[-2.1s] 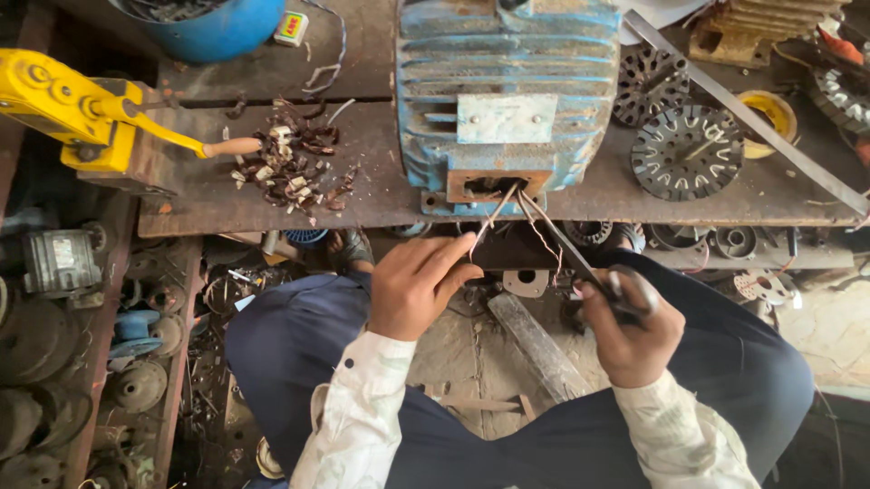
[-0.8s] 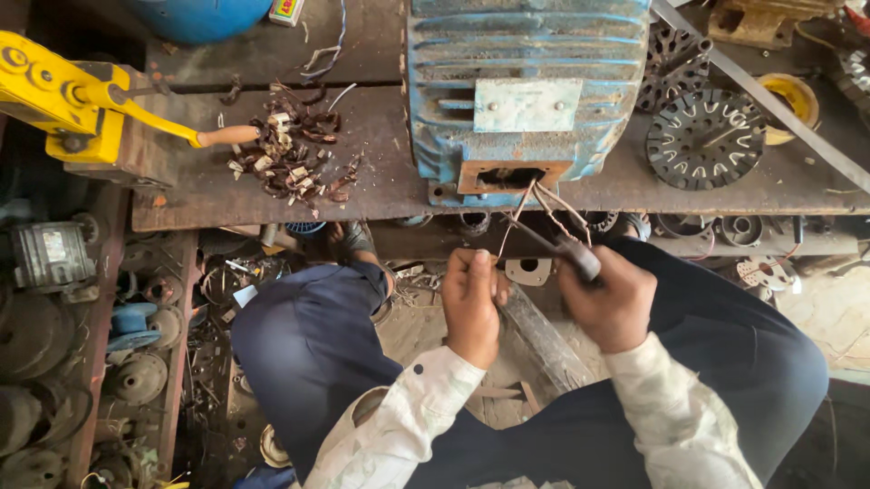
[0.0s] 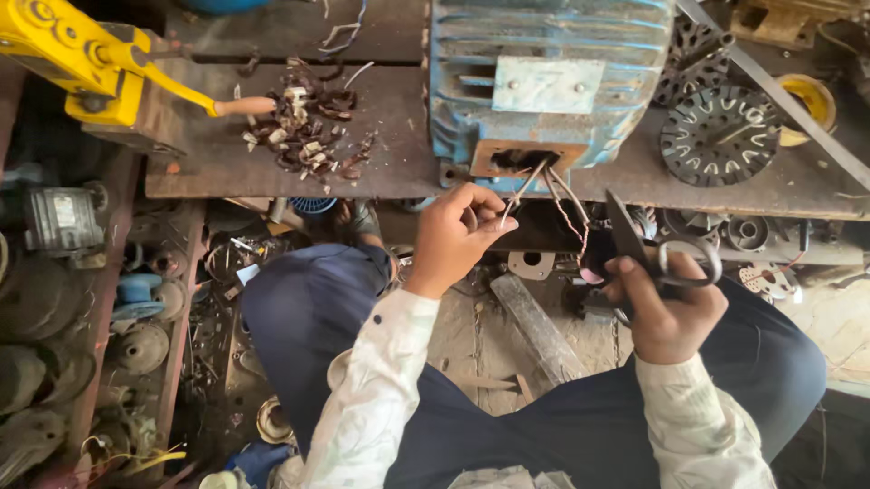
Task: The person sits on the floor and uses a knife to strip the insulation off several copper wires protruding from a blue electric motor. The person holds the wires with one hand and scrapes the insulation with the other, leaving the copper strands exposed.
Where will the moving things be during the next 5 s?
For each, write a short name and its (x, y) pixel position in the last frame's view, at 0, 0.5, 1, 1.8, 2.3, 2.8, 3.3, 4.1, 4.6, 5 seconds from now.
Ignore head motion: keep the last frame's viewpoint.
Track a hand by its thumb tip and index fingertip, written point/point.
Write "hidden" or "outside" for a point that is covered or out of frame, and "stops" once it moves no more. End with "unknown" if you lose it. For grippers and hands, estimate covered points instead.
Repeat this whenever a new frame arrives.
large metal scissors: (644, 258) (610, 253) (555, 264) (517, 262) (525, 260) (537, 260) (626, 281) (583, 269) (593, 263) (584, 254)
copper motor lead wires: (530, 187) (541, 186) (545, 192) (546, 191) (549, 192) (550, 194) (537, 193) (546, 187) (541, 189) (542, 199)
left hand: (515, 223)/(500, 196) (505, 201)/(524, 207) (488, 241)/(502, 247) (479, 240)/(507, 260) (480, 250)/(497, 287) (474, 252)/(494, 293) (472, 228)/(469, 225) (502, 226)/(506, 200) (515, 232)/(511, 216) (498, 247)/(501, 242)
right hand: (629, 270)/(629, 263) (604, 268)/(612, 255) (561, 261)/(571, 251) (541, 272)/(541, 250) (549, 267)/(551, 243) (548, 266)/(551, 249) (624, 278)/(628, 264) (586, 283)/(588, 260) (591, 269)/(595, 256) (578, 266)/(582, 249)

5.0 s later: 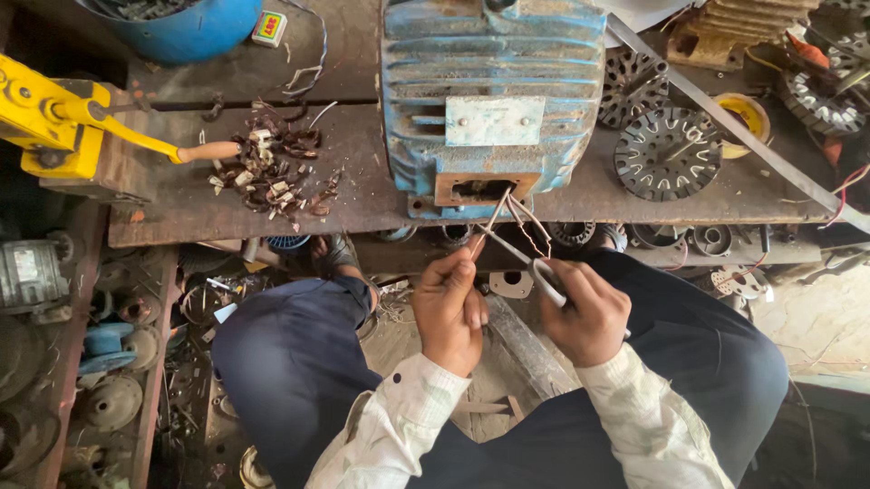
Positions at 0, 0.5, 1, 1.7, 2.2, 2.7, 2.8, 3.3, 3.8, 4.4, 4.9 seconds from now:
large metal scissors: (537, 269) (536, 267) (688, 210) (601, 160) (588, 155) stops
copper motor lead wires: (503, 215) (505, 213) (505, 208) (518, 196) (516, 209) (526, 212) (532, 210) (533, 215) (527, 213) stops
left hand: (464, 265)/(467, 259) (476, 265)/(468, 268) (480, 254)/(465, 268) (486, 217)/(490, 202) (499, 206)/(508, 211) (516, 214)/(527, 214) (520, 216)/(526, 214) (532, 219)/(526, 227) (532, 217)/(517, 221) (531, 216)/(517, 225) (526, 221)/(514, 227)
right hand: (541, 277)/(542, 261) (528, 273)/(533, 265) (670, 218)/(673, 222) (568, 70)/(588, 48) (585, 63)/(596, 30) (577, 207)/(573, 195) (551, 248)/(549, 229) (554, 256)/(546, 244) (544, 252)/(542, 247) (546, 250)/(541, 243) (537, 250)/(545, 245)

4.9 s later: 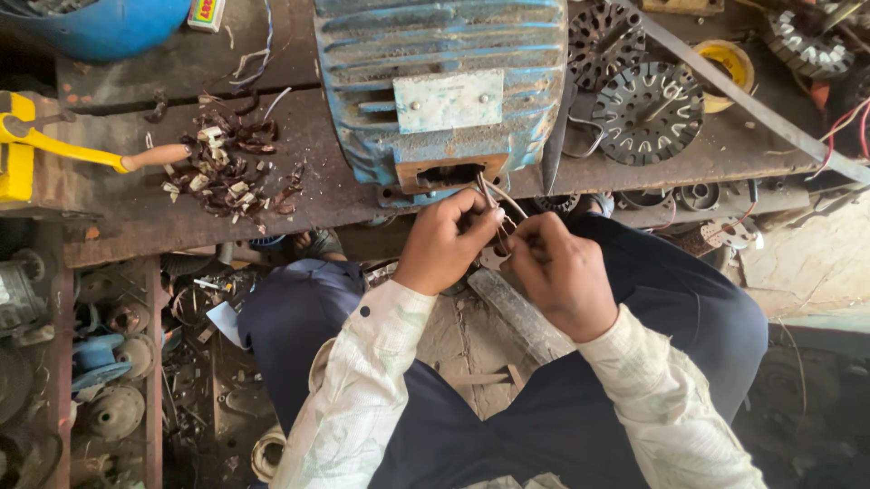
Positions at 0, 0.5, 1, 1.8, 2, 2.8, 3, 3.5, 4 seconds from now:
left hand: (500, 214)/(490, 220) (502, 215)/(499, 214) (497, 211)/(501, 219) (497, 211)/(503, 219) (500, 208)/(506, 212) (494, 208)/(500, 215) (493, 210)/(500, 215) (484, 200)/(492, 209) (482, 203)/(490, 215)
right hand: (514, 245)/(522, 238) (518, 238)/(515, 233) (506, 242)/(511, 234) (519, 236)/(510, 230) (513, 246)/(511, 231) (538, 232)/(520, 228) (509, 257)/(512, 236) (528, 253)/(516, 229) (529, 252)/(529, 239)

